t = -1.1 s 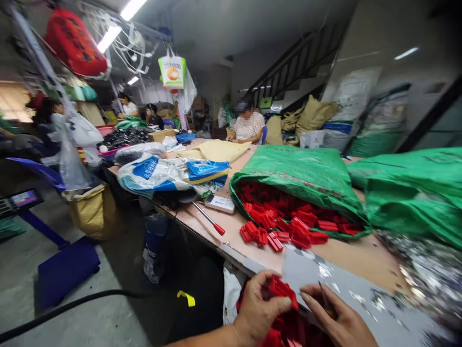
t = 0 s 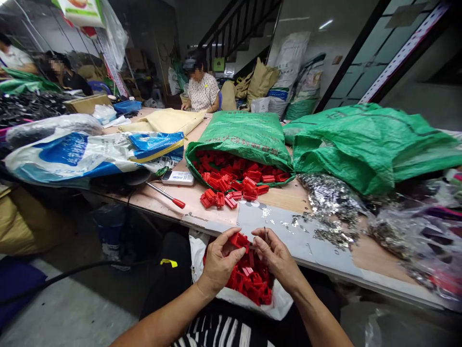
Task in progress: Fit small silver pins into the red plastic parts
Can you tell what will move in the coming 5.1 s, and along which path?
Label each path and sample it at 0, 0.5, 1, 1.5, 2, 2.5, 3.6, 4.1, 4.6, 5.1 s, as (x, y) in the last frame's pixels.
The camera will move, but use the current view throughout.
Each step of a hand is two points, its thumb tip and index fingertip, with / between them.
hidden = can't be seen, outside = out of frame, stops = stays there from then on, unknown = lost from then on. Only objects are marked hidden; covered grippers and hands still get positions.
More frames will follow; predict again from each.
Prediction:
red plastic part: (239, 242) (239, 238) (241, 240) (244, 239) (245, 234) (245, 233) (244, 236) (244, 235) (245, 236) (243, 239)
small metal pick tool with yellow handle: (266, 238) (256, 255) (258, 258) (262, 241) (258, 241) (258, 243) (257, 245) (255, 244) (253, 246) (258, 246)
left hand: (245, 248)/(241, 230) (244, 245)/(241, 227) (244, 247)/(243, 229) (252, 247)/(245, 232) (251, 242)/(255, 228) (249, 242)/(255, 228) (246, 243)/(252, 231) (248, 244)/(254, 229) (247, 243)/(255, 230) (249, 247)/(251, 235)
right hand: (256, 236)/(252, 235) (253, 250)/(244, 252) (252, 254)/(246, 257) (261, 240)/(253, 236) (260, 240)/(254, 238) (260, 243)/(253, 242) (261, 243)/(256, 245) (259, 242)/(255, 245) (258, 243)/(254, 246) (264, 246)/(258, 246)

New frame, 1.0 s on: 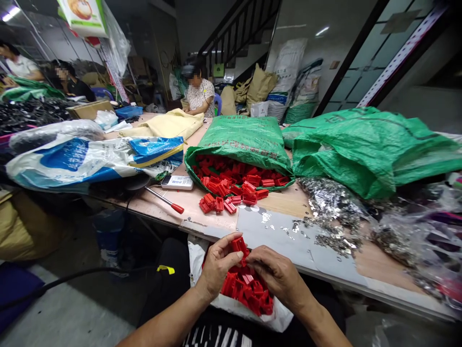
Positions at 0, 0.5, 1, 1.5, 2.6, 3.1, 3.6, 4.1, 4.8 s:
red plastic part: (240, 247) (243, 245) (244, 240) (245, 238) (244, 242) (244, 241) (244, 242) (243, 245) (247, 255)
small metal pick tool with yellow handle: (257, 265) (262, 247) (258, 247) (258, 249) (256, 252) (254, 250) (252, 252) (257, 253) (258, 265)
left hand: (243, 254)/(242, 235) (251, 254)/(244, 238) (250, 249)/(254, 233) (249, 248)/(254, 234) (246, 249)/(252, 237) (248, 250)/(253, 235) (247, 249)/(254, 236) (248, 253)/(251, 241) (244, 245)/(246, 247)
right hand: (251, 261)/(245, 264) (260, 246)/(252, 242) (260, 246)/(254, 244) (260, 249)/(252, 248) (261, 249)/(256, 251) (259, 248)/(255, 252) (258, 249)/(254, 253) (264, 253)/(257, 253) (258, 263)/(248, 248)

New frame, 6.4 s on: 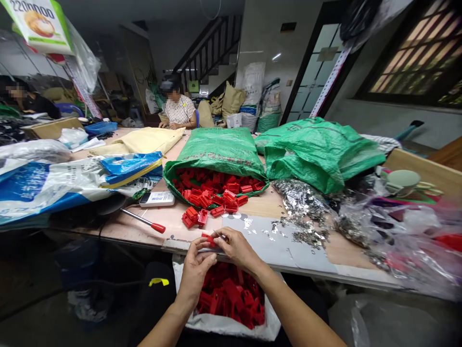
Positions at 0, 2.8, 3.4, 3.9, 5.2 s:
red plastic part: (209, 239) (225, 255) (225, 263) (227, 267) (231, 269)
small metal pick tool with yellow handle: (220, 237) (244, 252) (243, 261) (243, 264) (248, 256)
left hand: (215, 254)/(209, 240) (237, 261)/(228, 248) (232, 267)/(229, 253) (233, 270)/(232, 256) (238, 273)/(235, 261)
right hand: (216, 239)/(211, 239) (240, 256)/(238, 254) (241, 260)/(235, 263) (242, 264)/(235, 268) (239, 262)/(244, 264)

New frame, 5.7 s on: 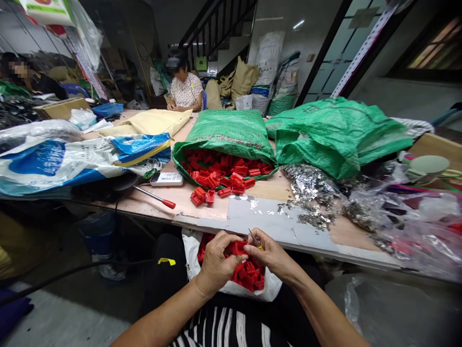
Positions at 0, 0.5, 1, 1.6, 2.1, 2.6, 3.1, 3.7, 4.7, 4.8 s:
red plastic part: (237, 249) (240, 250) (235, 235) (234, 230) (231, 229) (233, 228) (232, 225) (233, 225) (234, 229) (235, 232)
small metal pick tool with yellow handle: (253, 238) (256, 241) (265, 213) (263, 212) (249, 234) (254, 228) (247, 231) (246, 231) hidden hidden
small silver pin: hidden hidden hidden (255, 213) (241, 237) hidden hidden hidden hidden hidden
left hand: (248, 255)/(244, 243) (248, 259)/(246, 245) (239, 241)/(235, 231) (234, 231)/(232, 221) (232, 230)/(231, 215) (238, 234)/(234, 218) (238, 231)/(241, 215) (238, 232)/(242, 217) (232, 224)/(230, 228) (231, 225)/(232, 228)
right hand: (244, 245)/(251, 245) (250, 247)/(248, 245) (265, 215)/(263, 214) (256, 215)/(256, 217) (243, 234)/(241, 239) (252, 231)/(244, 227) (248, 231)/(243, 231) (247, 230)/(243, 233) (246, 238)/(236, 224) (245, 239)/(235, 225)

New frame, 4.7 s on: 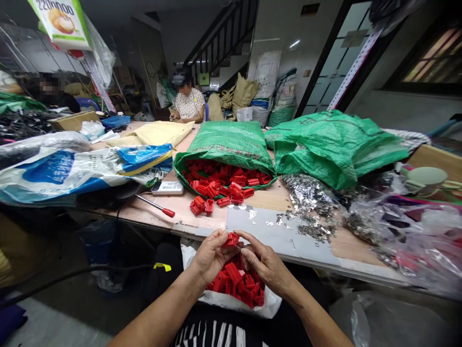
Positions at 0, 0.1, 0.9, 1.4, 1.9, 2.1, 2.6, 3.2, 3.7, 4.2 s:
red plastic part: (224, 201) (224, 201) (224, 201) (223, 203) (225, 245) (233, 246) (213, 221) (218, 225) (228, 235) (231, 240)
small metal pick tool with yellow handle: hidden hidden (239, 227) (236, 236) (233, 245) (244, 248) (253, 236) (263, 224) (253, 233) (249, 241)
small silver pin: hidden hidden hidden hidden hidden hidden hidden (257, 225) (241, 237) (240, 238)
left hand: (229, 233)/(228, 237) (228, 234)/(229, 237) (226, 236)/(224, 236) (223, 233)/(220, 235) (223, 232)/(234, 242) (230, 238)/(234, 238) (211, 218)/(210, 215) (222, 227)/(216, 219) (234, 243)/(228, 228) (237, 247)/(235, 231)
right hand: (243, 248)/(234, 233) (242, 249)/(233, 235) (233, 226)/(229, 228) (225, 208)/(223, 199) (234, 249)/(225, 245) (250, 251)/(236, 236) (270, 223)/(267, 222) (260, 226)/(259, 225) (245, 237)/(245, 240) (245, 241)/(240, 243)

